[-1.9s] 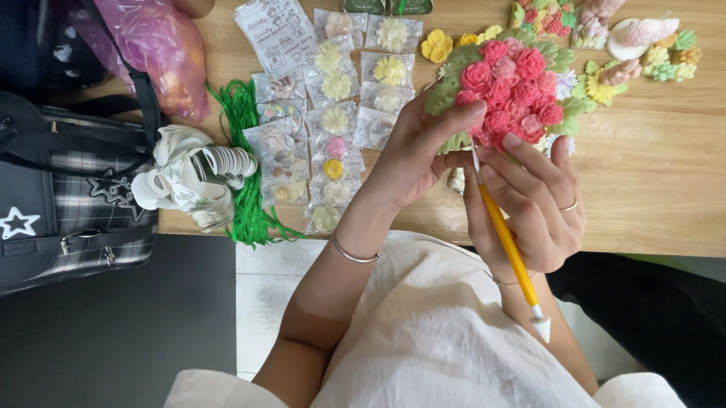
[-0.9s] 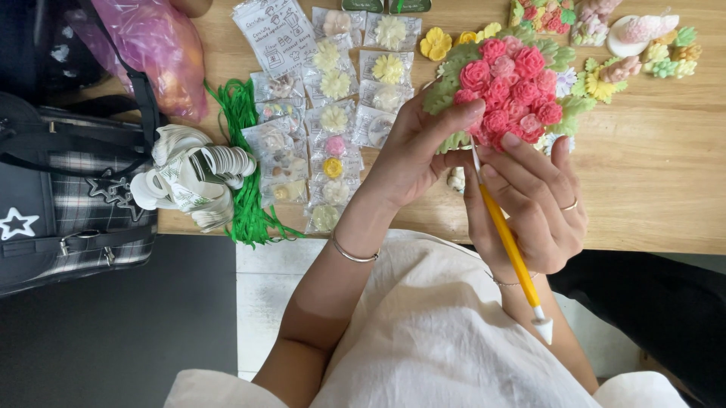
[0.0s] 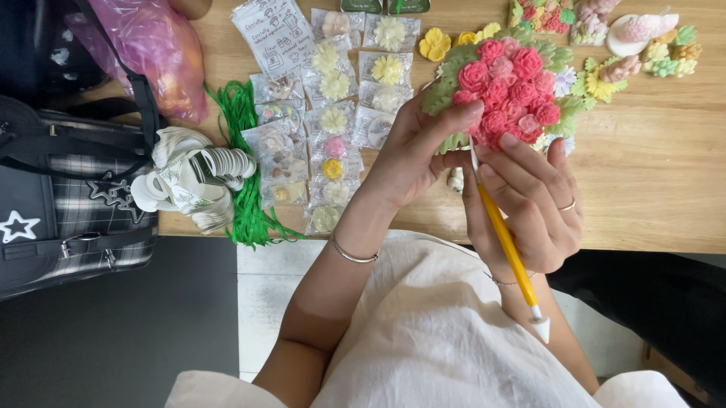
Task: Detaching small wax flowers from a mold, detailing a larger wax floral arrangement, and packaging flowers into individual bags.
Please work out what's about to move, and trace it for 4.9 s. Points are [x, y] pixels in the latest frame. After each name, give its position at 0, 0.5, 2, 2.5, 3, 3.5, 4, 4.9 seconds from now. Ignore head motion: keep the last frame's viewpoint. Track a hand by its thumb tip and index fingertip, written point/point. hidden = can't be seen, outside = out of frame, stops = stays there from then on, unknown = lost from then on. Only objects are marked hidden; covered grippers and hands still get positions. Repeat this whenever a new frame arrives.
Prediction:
pink wax rose arrangement with green leaves: [504, 91] [504, 92] [501, 91] [501, 92] [495, 89] [495, 88] [467, 73] [512, 103]
yellow sculpting tool with white tips: [506, 241] [510, 243] [504, 240] [516, 245] [507, 244] [508, 244] [589, 271] [619, 211]
left hand: [468, 109]/[473, 83] [467, 109]/[474, 84] [467, 110]/[474, 85] [476, 116]/[483, 78] [478, 119]/[482, 73] [478, 119]/[479, 74] [430, 90]/[437, 53] [459, 134]/[479, 77]
right hand: [472, 162]/[486, 175] [471, 162]/[485, 178] [468, 162]/[482, 175] [471, 163]/[488, 178] [468, 164]/[483, 178] [468, 162]/[484, 176] [500, 185]/[523, 194] [565, 162]/[588, 153]

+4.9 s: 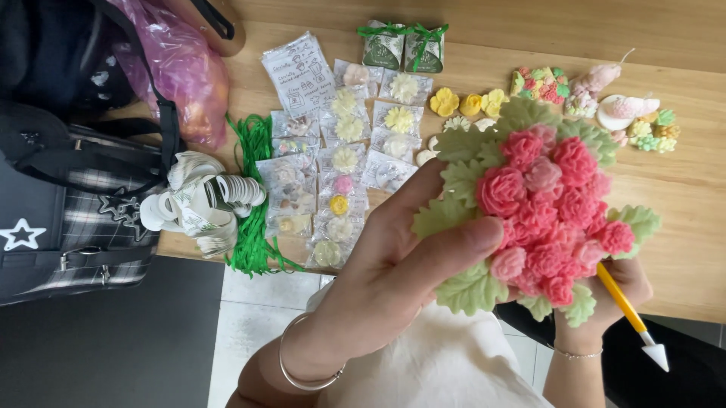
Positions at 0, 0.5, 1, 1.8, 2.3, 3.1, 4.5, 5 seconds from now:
pink wax rose arrangement with green leaves: [535, 210] [489, 169] [516, 205] [481, 160] [482, 158] [482, 154] [459, 140] [465, 138]
yellow sculpting tool with white tips: [613, 289] [628, 284] [693, 314] [592, 372] [585, 366] [575, 354] [513, 291] [514, 289]
left hand: [490, 233]/[504, 177] [454, 191]/[455, 131] [479, 250]/[480, 175] [477, 216]/[469, 166] [479, 215]/[471, 151] [476, 208]/[459, 159] [440, 163]/[433, 124] [448, 170]/[437, 129]
right hand: [564, 237]/[585, 231] [559, 231]/[571, 231] [677, 295]/[678, 287] [544, 281]/[558, 277] [535, 273]/[548, 273] [526, 261]/[535, 258] [490, 233]/[509, 239] [490, 230]/[501, 229]

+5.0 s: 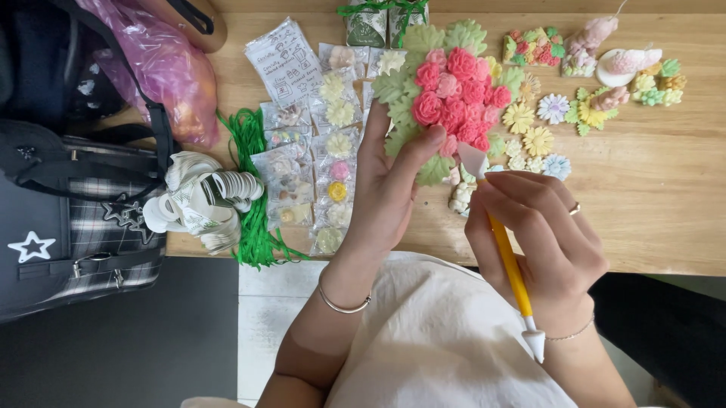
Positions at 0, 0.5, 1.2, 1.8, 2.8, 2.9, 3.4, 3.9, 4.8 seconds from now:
pink wax rose arrangement with green leaves: [449, 100] [445, 97] [442, 97] [434, 94] [436, 82] [438, 81] [446, 80] [450, 81] [456, 83]
yellow sculpting tool with white tips: [507, 252] [507, 256] [507, 259] [492, 254] [474, 269] [490, 246] [472, 234] [484, 240] [477, 231]
left hand: [433, 135]/[420, 93] [431, 134]/[413, 92] [426, 131]/[406, 80] [419, 131]/[401, 75] [405, 102]/[406, 63] [405, 101]/[410, 62] [421, 108]/[417, 62] [432, 109]/[428, 67] [440, 112]/[434, 73]
right hand: [480, 193]/[489, 190] [480, 193]/[486, 189] [480, 196]/[486, 192] [468, 201]/[470, 196] [429, 222]/[441, 221] [459, 199]/[477, 205] [449, 179]/[461, 186] [465, 159]/[472, 166] [455, 156]/[459, 165]

